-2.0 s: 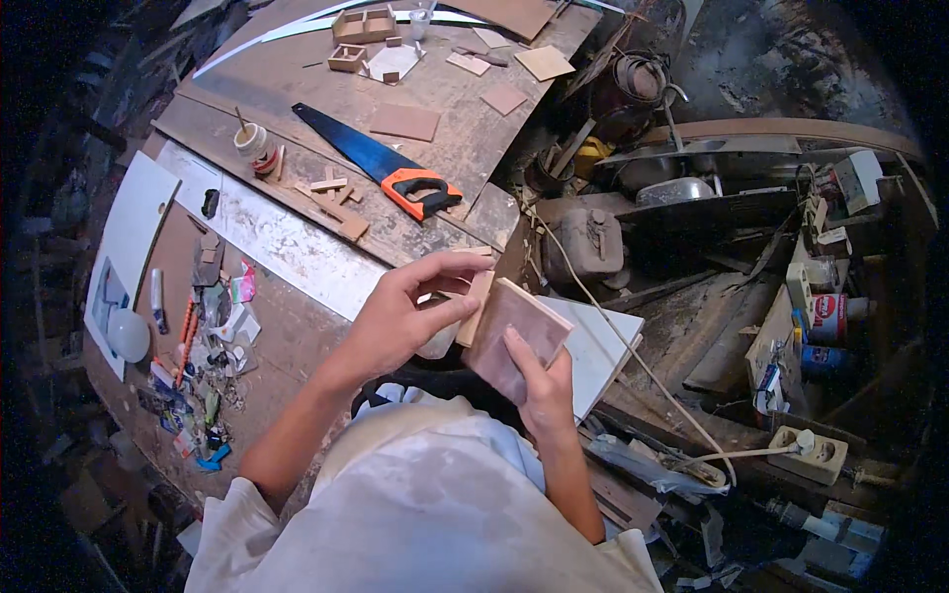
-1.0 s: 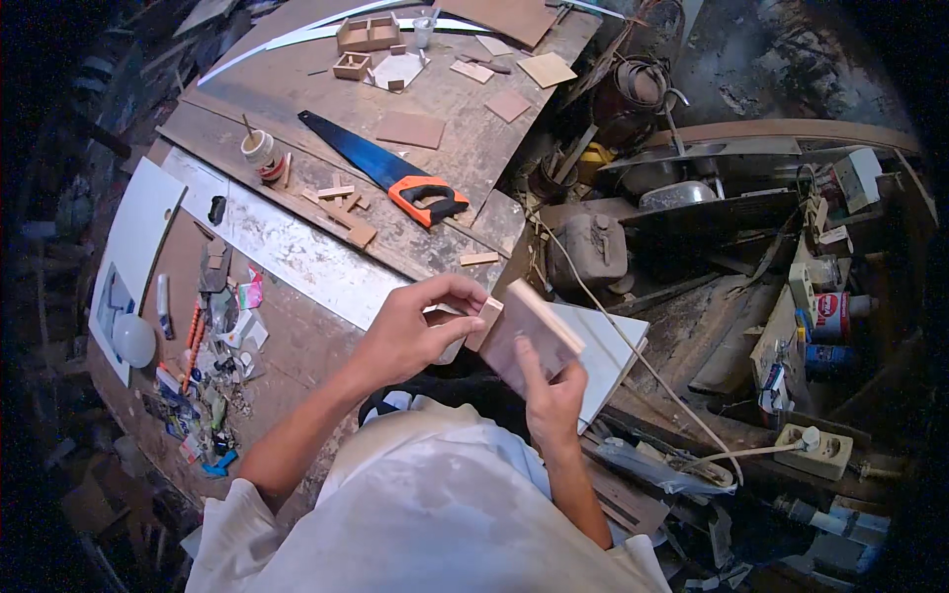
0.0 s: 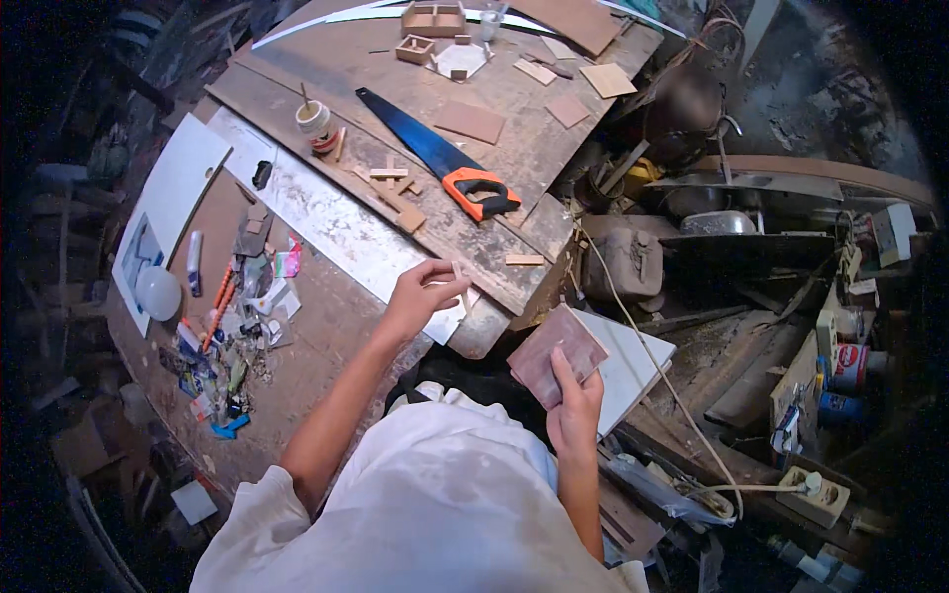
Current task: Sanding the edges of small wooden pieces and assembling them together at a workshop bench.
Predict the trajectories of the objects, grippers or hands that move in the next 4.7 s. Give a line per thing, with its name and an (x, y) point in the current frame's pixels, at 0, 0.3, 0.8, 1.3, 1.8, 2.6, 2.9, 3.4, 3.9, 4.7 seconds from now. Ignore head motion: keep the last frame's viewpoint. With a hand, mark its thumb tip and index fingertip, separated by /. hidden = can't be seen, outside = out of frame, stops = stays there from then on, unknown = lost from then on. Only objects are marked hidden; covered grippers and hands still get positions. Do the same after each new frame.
square sanding block: (556, 356) (526, 337) (382, 267) stops
bundle of small wooden strips: (463, 289) (429, 290) (413, 303) (432, 278) (465, 245) (411, 248) (410, 223) (416, 198) (427, 191) (431, 216)
small wooden strip: (525, 259) (525, 259) (525, 259) (518, 261) (477, 216) hidden hidden hidden hidden hidden
left hand: (466, 282)/(461, 273) (422, 275)/(429, 273) (406, 293)/(410, 286) (433, 269)/(424, 263) (470, 236)/(453, 235) (411, 237)/(405, 238) (410, 212)/(403, 212) (419, 193)/(387, 194) (434, 187)/(395, 179) (430, 205)/(404, 203)
right hand: (562, 353)/(563, 337) (531, 338)/(538, 320) (481, 290)/(493, 271) (535, 276)/(525, 260) (487, 231)/(476, 219) (409, 186)/(405, 179) (394, 183)/(393, 171) (467, 216)/(394, 171) (476, 214)/(401, 160) (477, 232)/(406, 190)

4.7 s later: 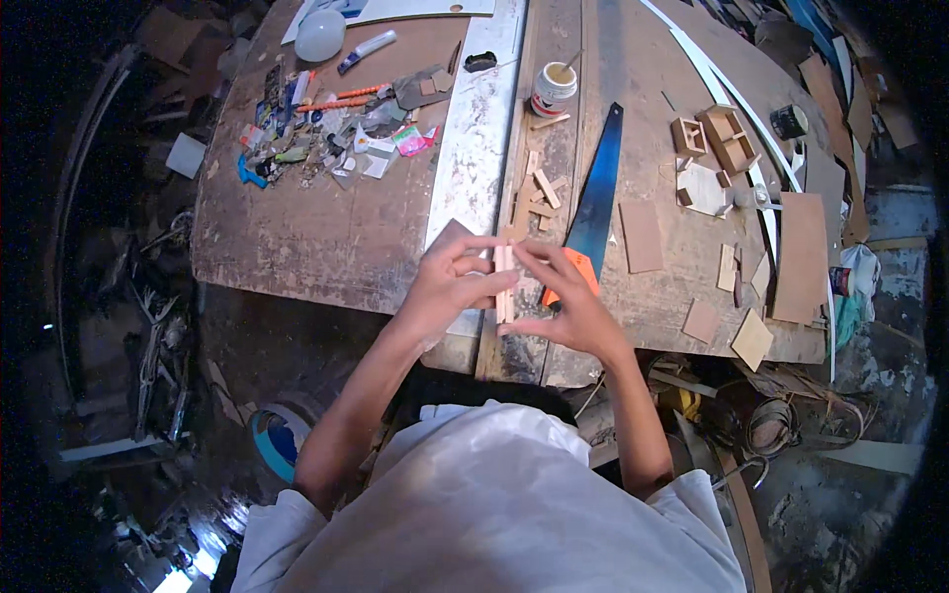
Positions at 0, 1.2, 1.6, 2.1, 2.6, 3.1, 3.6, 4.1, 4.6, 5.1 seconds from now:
bundle of small wooden strips: (504, 283) (520, 231) (523, 233) (526, 232) (528, 237) (529, 245) (527, 248) (522, 249) (528, 254) (527, 267)
left hand: (512, 278)/(507, 245) (520, 226)/(517, 216) (524, 226)/(519, 216) (528, 226)/(522, 215) (529, 232)/(523, 217) (530, 238)/(526, 222) (528, 240)/(524, 224) (525, 242)/(520, 225) (532, 255)/(532, 235) (530, 260)/(532, 247)
right hand: (512, 333)/(516, 244) (531, 252)/(533, 230) (532, 254)/(535, 234) (535, 254)/(538, 231) (535, 263)/(540, 235) (537, 271)/(541, 233) (537, 270)/(540, 236) (536, 275)/(534, 242) (542, 285)/(543, 246) (536, 303)/(542, 257)

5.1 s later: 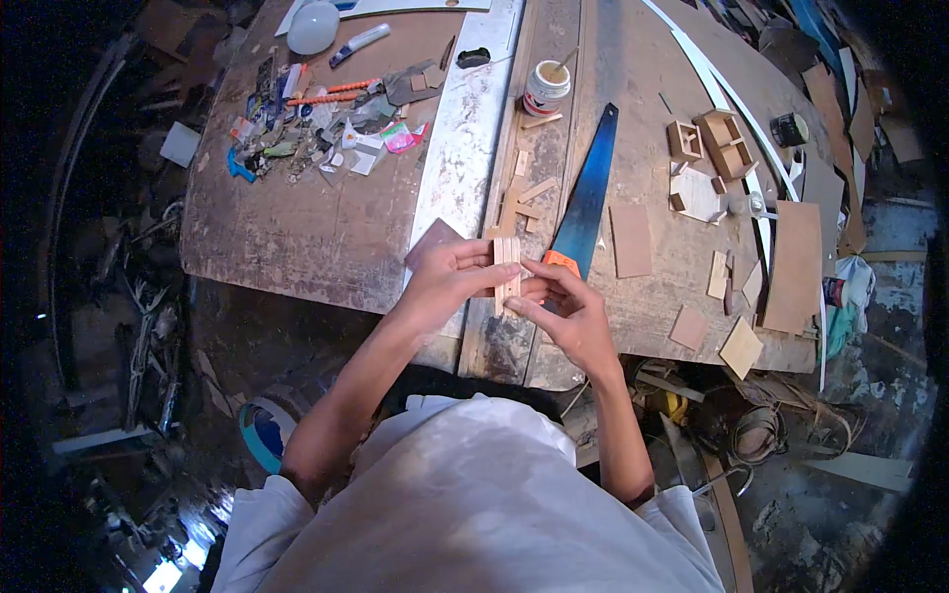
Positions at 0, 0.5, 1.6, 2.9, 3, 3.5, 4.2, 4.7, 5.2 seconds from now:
bundle of small wooden strips: (507, 274) (505, 303) (517, 313) (516, 320) (516, 320) (505, 299) (514, 284) (477, 264) (474, 273)
small wooden strip: (537, 190) (537, 190) (537, 190) (537, 190) (537, 190) (537, 190) hidden hidden (525, 247)
left hand: (510, 268)/(514, 253) (512, 296)/(518, 275) (521, 311)/(526, 290) (527, 312)/(533, 299) (525, 311)/(533, 301) (514, 284)/(513, 292) (508, 293)/(520, 258) (474, 257)/(482, 238) (477, 264)/(482, 248)
right hand: (515, 310)/(523, 264) (501, 359)/(557, 242) (495, 361)/(547, 258) (495, 367)/(541, 254) (497, 366)/(544, 254) (506, 367)/(566, 224) (544, 211)/(534, 179) (538, 209)/(528, 194) (540, 237)/(532, 226)

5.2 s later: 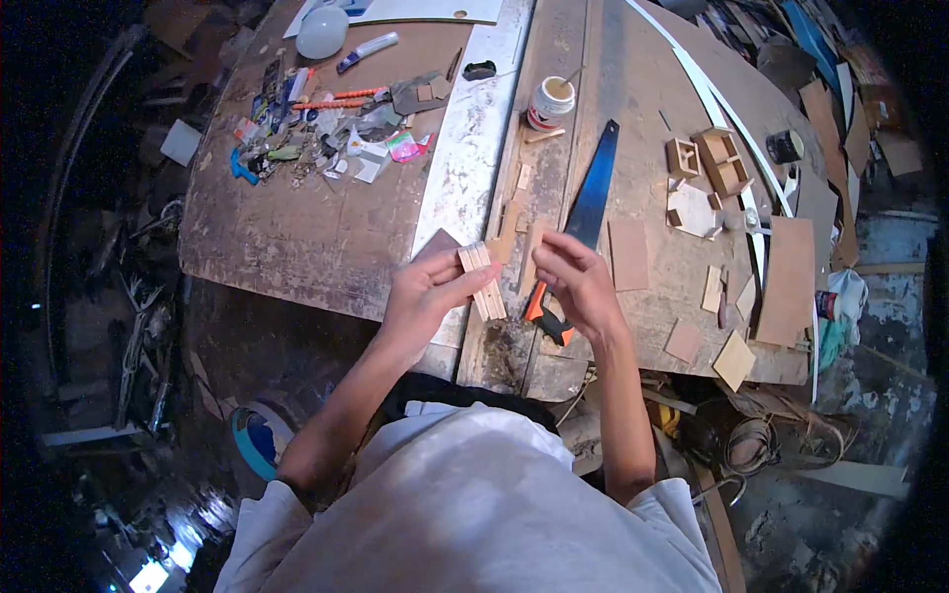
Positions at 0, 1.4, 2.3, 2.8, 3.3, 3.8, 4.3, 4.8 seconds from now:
bundle of small wooden strips: (482, 283) (504, 309) (498, 320) (494, 328) (493, 322) (496, 317) stops
left hand: (486, 274)/(490, 259) (504, 296)/(510, 285) (497, 322)/(505, 282) (491, 328)/(501, 288) (494, 323)/(503, 281) (499, 310)/(505, 295) stops
right hand: (546, 250)/(537, 239) (522, 324)/(524, 284) (513, 339)/(520, 297) (509, 341)/(517, 300) (507, 340)/(515, 298) (511, 331)/(515, 292) stops

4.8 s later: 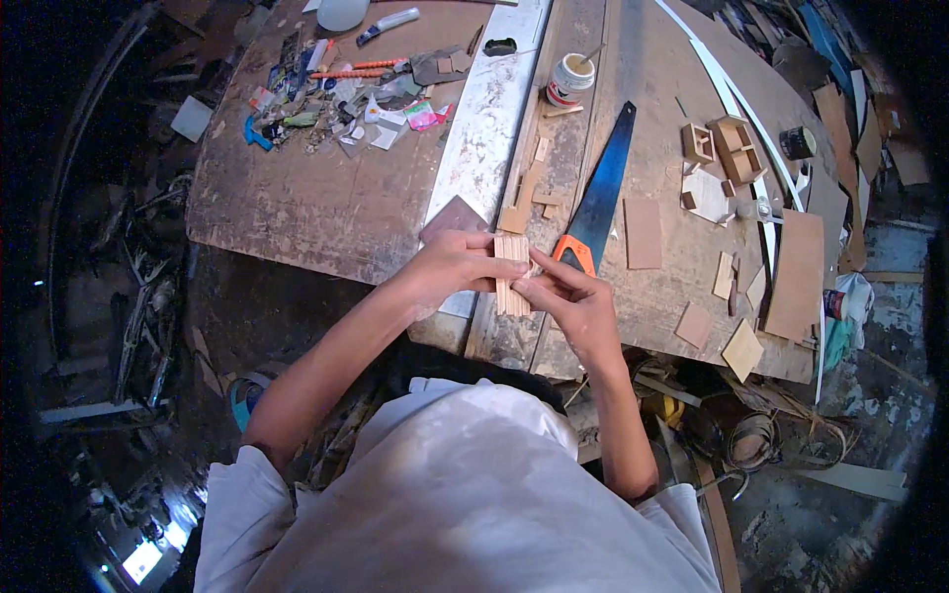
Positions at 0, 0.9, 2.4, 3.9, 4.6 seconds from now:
bundle of small wooden strips: (512, 274) (508, 253) (506, 287) (507, 306) (510, 300)
left hand: (520, 266)/(521, 262) (515, 273)/(518, 253) (495, 301)/(498, 260) (502, 292)/(500, 265) (506, 286)/(502, 262)
right hand: (526, 288)/(532, 251) (500, 300)/(537, 244) (503, 326)/(532, 256) (513, 327)/(529, 271) (516, 320)/(529, 269)

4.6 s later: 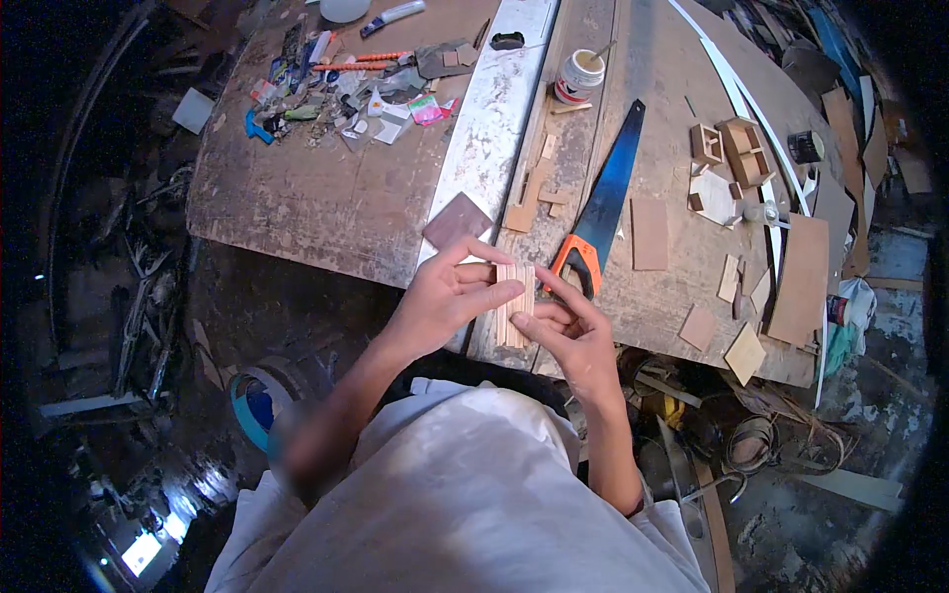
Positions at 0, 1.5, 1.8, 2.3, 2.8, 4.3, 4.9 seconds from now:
bundle of small wooden strips: (515, 304) (484, 398) (488, 391) (508, 356) (499, 346) (501, 361) (504, 358)
left hand: (511, 290)/(508, 265) (487, 339)/(496, 340) (482, 334)/(491, 340) (491, 334)/(513, 325) (487, 334)/(507, 333) (500, 322)/(509, 323) (496, 325)/(507, 319)
right hand: (521, 324)/(534, 272) (478, 398)/(497, 395) (482, 394)/(494, 391) (499, 363)/(512, 361) (489, 357)/(506, 351) (497, 357)/(505, 359) (498, 356)/(504, 358)

